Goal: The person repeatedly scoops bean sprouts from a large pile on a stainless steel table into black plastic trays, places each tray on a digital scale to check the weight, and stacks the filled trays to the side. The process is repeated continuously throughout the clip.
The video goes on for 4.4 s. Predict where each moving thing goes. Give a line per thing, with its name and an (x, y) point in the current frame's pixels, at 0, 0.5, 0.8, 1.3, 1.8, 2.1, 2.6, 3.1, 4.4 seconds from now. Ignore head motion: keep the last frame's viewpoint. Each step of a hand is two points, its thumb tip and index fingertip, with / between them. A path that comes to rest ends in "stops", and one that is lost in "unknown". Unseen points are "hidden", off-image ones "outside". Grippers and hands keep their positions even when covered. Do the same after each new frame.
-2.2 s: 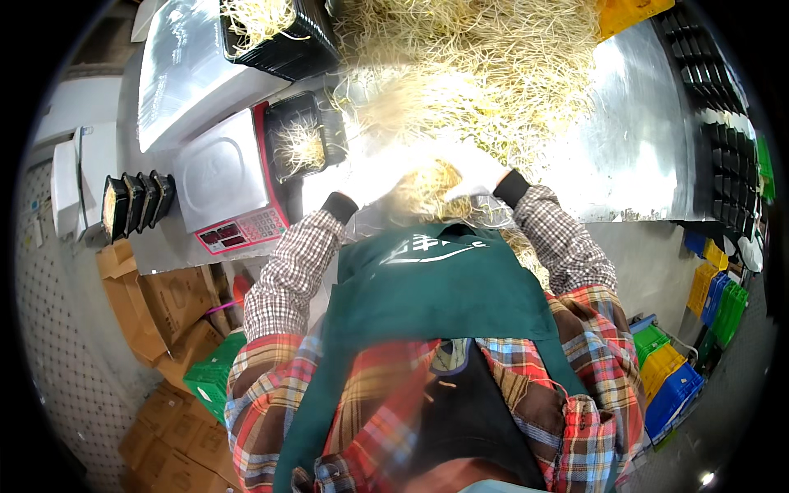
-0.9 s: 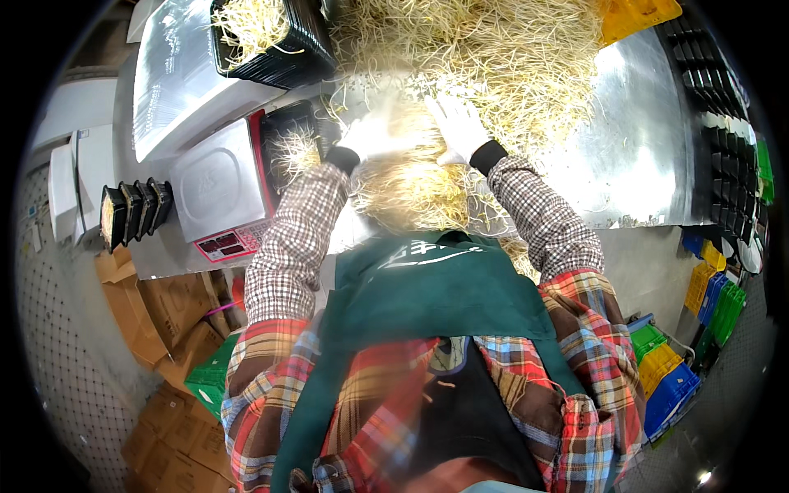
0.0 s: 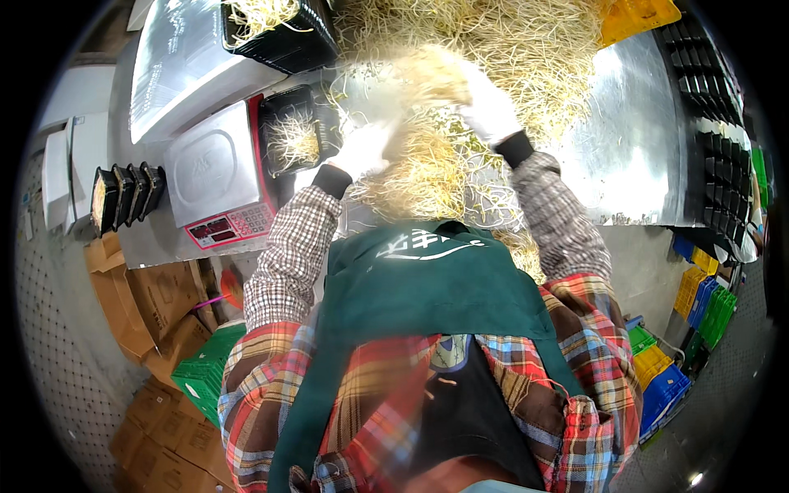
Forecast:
black plastic tray: (293, 129) (293, 129) (293, 129) (306, 134) (328, 98) (279, 136) (214, 171) (213, 170) (220, 160)
handful of bean sprouts: (432, 76) (379, 139) (377, 122) (391, 122) (433, 77) (290, 122) (212, 173) (214, 168) (217, 161)
left hand: (383, 158)/(399, 114) (408, 211)/(407, 197) (358, 160)/(356, 162) (297, 93)/(293, 90) (295, 77)/(289, 71) (266, 129)/(264, 106) (217, 187)/(193, 155) (225, 189)/(204, 147) (217, 176)/(204, 136)
right hand: (461, 101)/(461, 66) (403, 167)/(374, 113) (404, 142)/(382, 82) (416, 137)/(401, 82) (471, 94)/(453, 64) (282, 127)/(276, 117) (218, 183)/(190, 153) (232, 174)/(205, 139) (386, 119)/(387, 85)

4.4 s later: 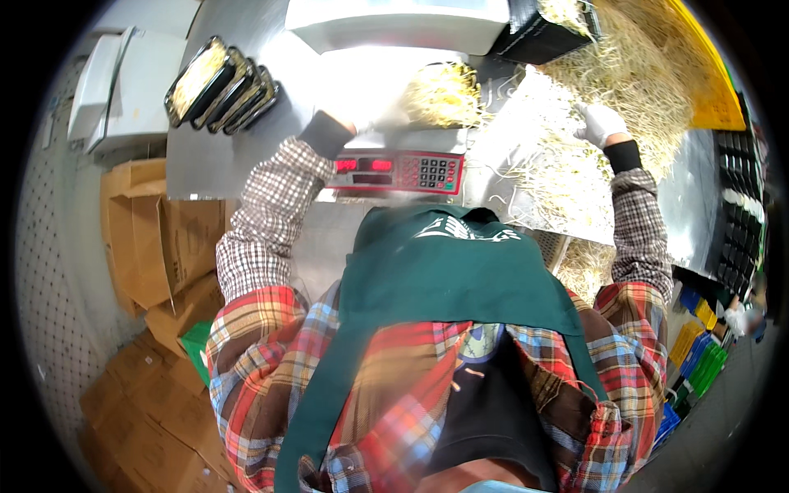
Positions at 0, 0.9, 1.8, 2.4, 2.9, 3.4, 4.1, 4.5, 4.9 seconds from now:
clear plastic lid: hidden hidden hidden hidden hidden hidden (462, 85) (435, 92) (435, 93)
handful of bean sprouts: (436, 95) (436, 95) (447, 87) (412, 62) (412, 62) (412, 62) (412, 62) (445, 95) (446, 94)
left hand: (404, 110)/(415, 62) (450, 117)/(451, 71) (442, 93)/(439, 55) (433, 13)/(414, 17) outside outside (428, 84)/(425, 46) (412, 80)/(403, 58) (404, 92)/(394, 72)
right hand: (575, 136)/(576, 109) (489, 117)/(483, 108) (461, 86)/(460, 64) (515, 71)/(511, 63) (417, 96)/(425, 52) (419, 102)/(411, 77) (501, 80)/(492, 67) (459, 66)/(460, 63) (466, 80)/(476, 76)

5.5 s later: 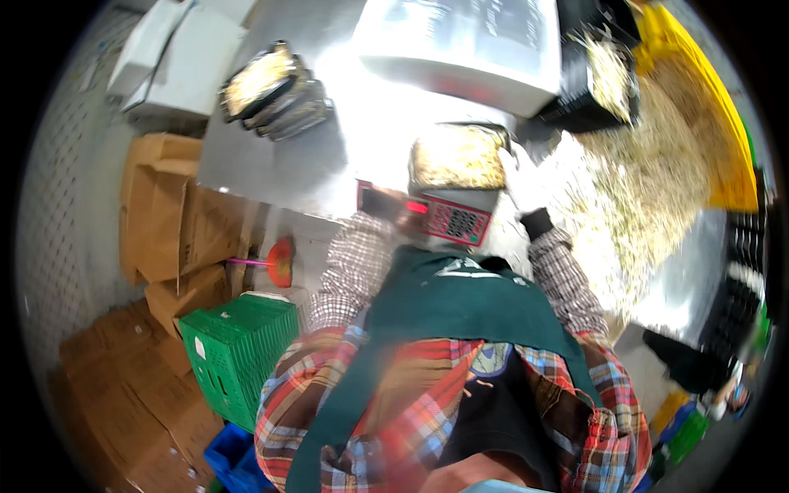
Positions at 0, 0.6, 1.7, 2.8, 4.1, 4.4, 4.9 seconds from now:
black plastic tray: (459, 157) (259, 60) (280, 15) outside stops
clear plastic lid: (459, 154) (262, 58) (278, 14) outside stops
stack of filled sprout trays: (279, 95) (279, 95) (315, 31) (452, 33) stops
handful of bean sprouts: (459, 157) (261, 54) (284, 10) hidden hidden hidden hidden
large clump of bean sprouts: hidden hidden hidden (643, 233) (664, 218) (616, 221) (612, 226)
left hand: (405, 132)/(403, 125) (250, 70)/(237, 58) (269, 6)/outside (617, 239)/(640, 203) (643, 195)/(666, 171) (582, 214)/(608, 192) (609, 201)/(612, 188)
right hand: (502, 153)/(504, 141) (333, 90)/(329, 87) (312, 79)/(309, 77) (644, 261)/(663, 245) (676, 244)/(688, 198) (627, 241)/(645, 211) (632, 235)/(639, 221)

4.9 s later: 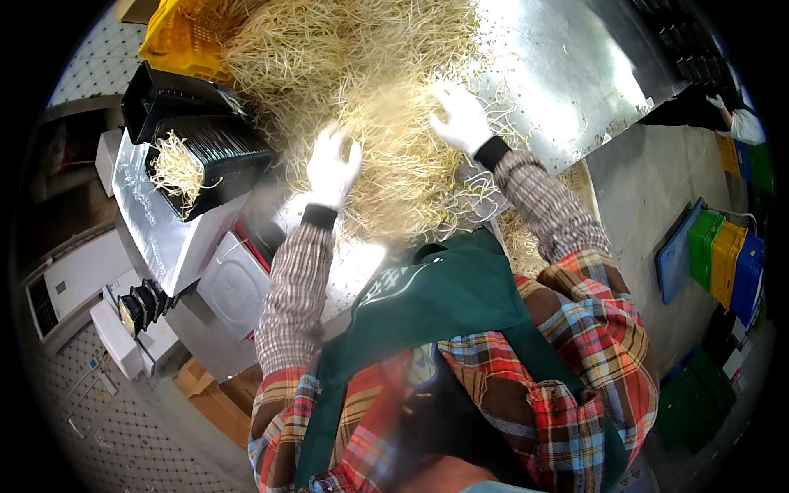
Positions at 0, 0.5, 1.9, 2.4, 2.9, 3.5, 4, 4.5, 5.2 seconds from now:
large clump of bean sprouts: (394, 150) (412, 145) (389, 161) (383, 165) (387, 172) hidden hidden hidden hidden
handful of bean sprouts: hidden hidden hidden hidden hidden (372, 124) (381, 152) (381, 162) (388, 184)
left hand: (356, 145)/(348, 130) (390, 135)/(376, 107) (382, 196)/(364, 156) (375, 196)/(365, 167) (382, 197)/(377, 180) (354, 136)/(353, 126) (368, 191)/(354, 147) (361, 190)/(350, 158) (375, 212)/(361, 168)
right hand: (434, 118)/(424, 96) (453, 98)/(453, 94) (420, 187)/(405, 146) (413, 172)/(390, 147) (408, 161)/(401, 147) (399, 120)/(376, 92) (415, 154)/(383, 118) (420, 157)/(377, 127) (421, 182)/(388, 153)

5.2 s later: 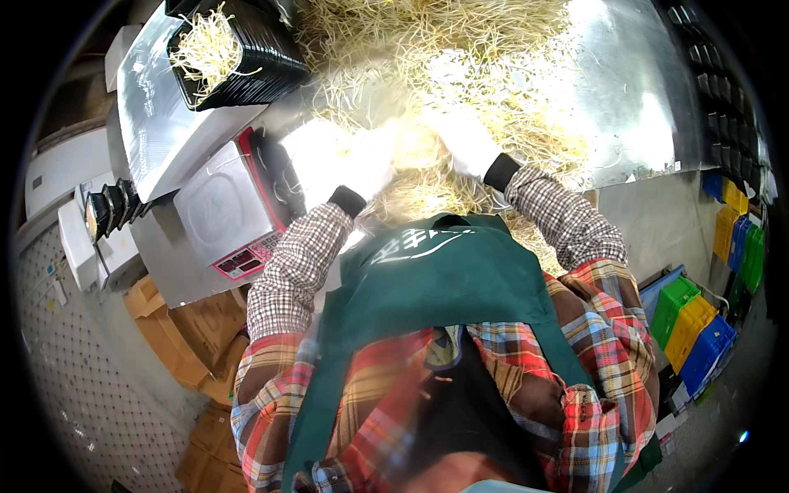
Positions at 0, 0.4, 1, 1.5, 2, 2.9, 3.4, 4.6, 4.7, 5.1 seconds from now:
black plastic tray: (206, 52) (206, 52) (206, 52) (206, 52) (206, 52) (206, 52) (247, 34) (368, 138) (363, 141) (357, 153)
handful of bean sprouts: (415, 144) (404, 149) (404, 149) (384, 134) (388, 123) (342, 111) stops
left hand: (391, 169)/(391, 120) (385, 175)/(375, 115) (365, 172)/(373, 129) (375, 170)/(354, 112) (358, 147)/(357, 126) (251, 173)/(252, 167) (209, 20)/(209, 11) (336, 165)/(332, 155) (333, 167)/(328, 160) (344, 171)/(306, 150)
right hand: (449, 152)/(428, 113) (451, 170)/(417, 110) (503, 92)/(480, 48) (423, 155)/(388, 93) (433, 120)/(404, 80) (410, 130)/(376, 74) (395, 112)/(402, 86) (344, 146)/(331, 121) (344, 159)/(326, 132) (403, 141)/(382, 97)

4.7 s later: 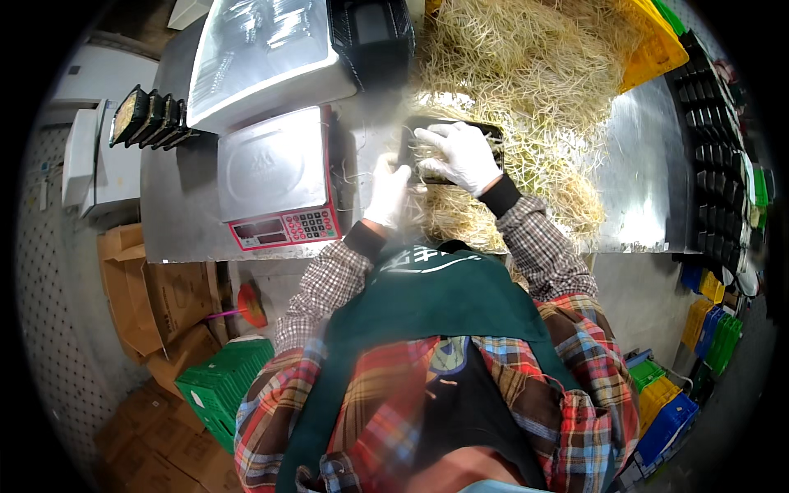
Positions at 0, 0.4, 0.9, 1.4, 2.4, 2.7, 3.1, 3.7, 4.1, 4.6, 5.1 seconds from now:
black plastic tray: (452, 152) (433, 162) (432, 165) (429, 171) (289, 167) (298, 160) (260, 173) (243, 180) (243, 180) (243, 180) (249, 182)
handful of bean sprouts: (439, 121) (439, 121) (439, 121) (439, 121) (441, 112) (307, 137) (257, 174) (233, 185) (284, 161) (284, 162) (275, 169)
left hand: (408, 166)/(404, 158) (410, 176)/(382, 143) (433, 175)/(440, 155) (391, 189)/(394, 177) (250, 176)/(243, 161) (264, 166)/(262, 142) (272, 170)/(254, 153) (247, 190)/(242, 144) (294, 175)/(281, 145) (268, 191)/(261, 150) (288, 191)/(263, 142)
right hand: (426, 161)/(421, 132) (466, 169)/(465, 126) (485, 150)/(485, 152) (464, 123)/(480, 91) (464, 125)/(464, 95) (370, 120)/(345, 100) (277, 161)/(270, 147) (288, 174)/(260, 144) (339, 157)/(319, 112) (459, 122)/(455, 105) (286, 147)/(288, 118)

